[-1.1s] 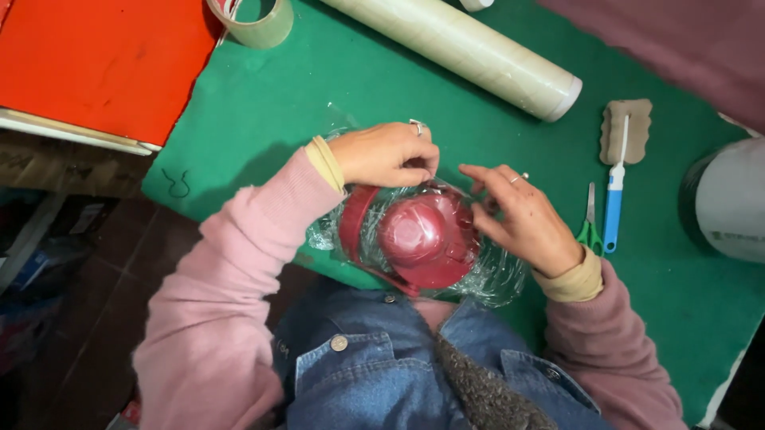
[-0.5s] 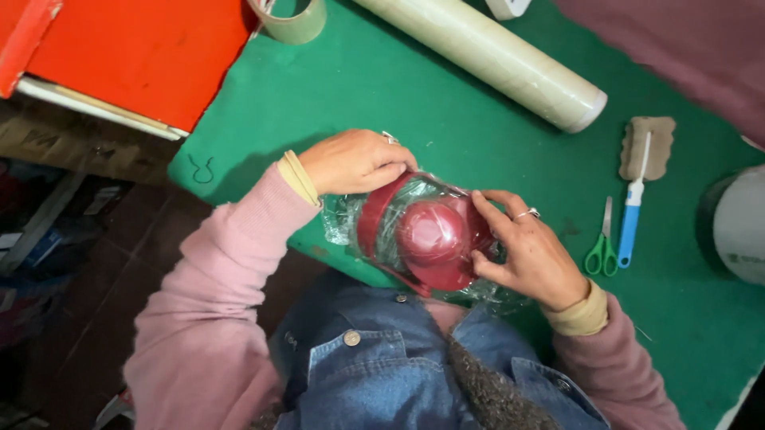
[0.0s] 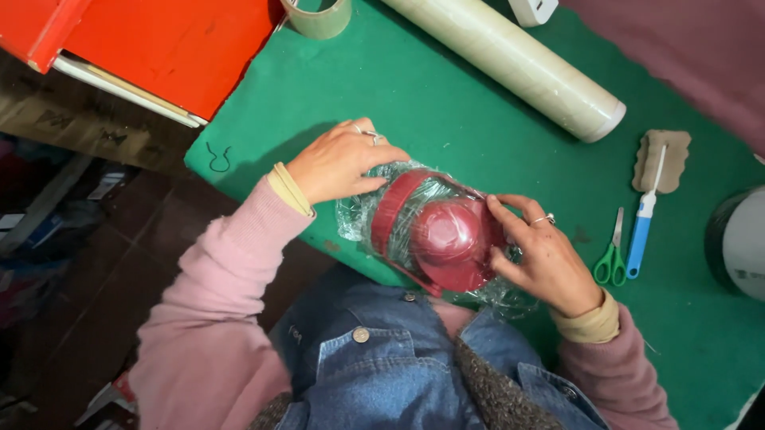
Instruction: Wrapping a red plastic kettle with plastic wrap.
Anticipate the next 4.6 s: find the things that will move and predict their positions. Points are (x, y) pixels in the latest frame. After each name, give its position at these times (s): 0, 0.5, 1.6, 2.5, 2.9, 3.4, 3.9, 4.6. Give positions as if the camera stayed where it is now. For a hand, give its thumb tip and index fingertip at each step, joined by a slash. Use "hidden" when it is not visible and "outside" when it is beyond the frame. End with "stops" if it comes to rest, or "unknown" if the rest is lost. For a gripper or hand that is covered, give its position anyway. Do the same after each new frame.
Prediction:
clear plastic wrap sheet: (385, 213) (389, 205) (383, 191) (389, 193) (389, 194) (387, 194) (388, 190) (393, 226)
left hand: (383, 182)/(405, 157) (365, 174)/(366, 169) (349, 302)/(367, 288) (231, 314)/(252, 302) (165, 290)/(188, 278) unknown

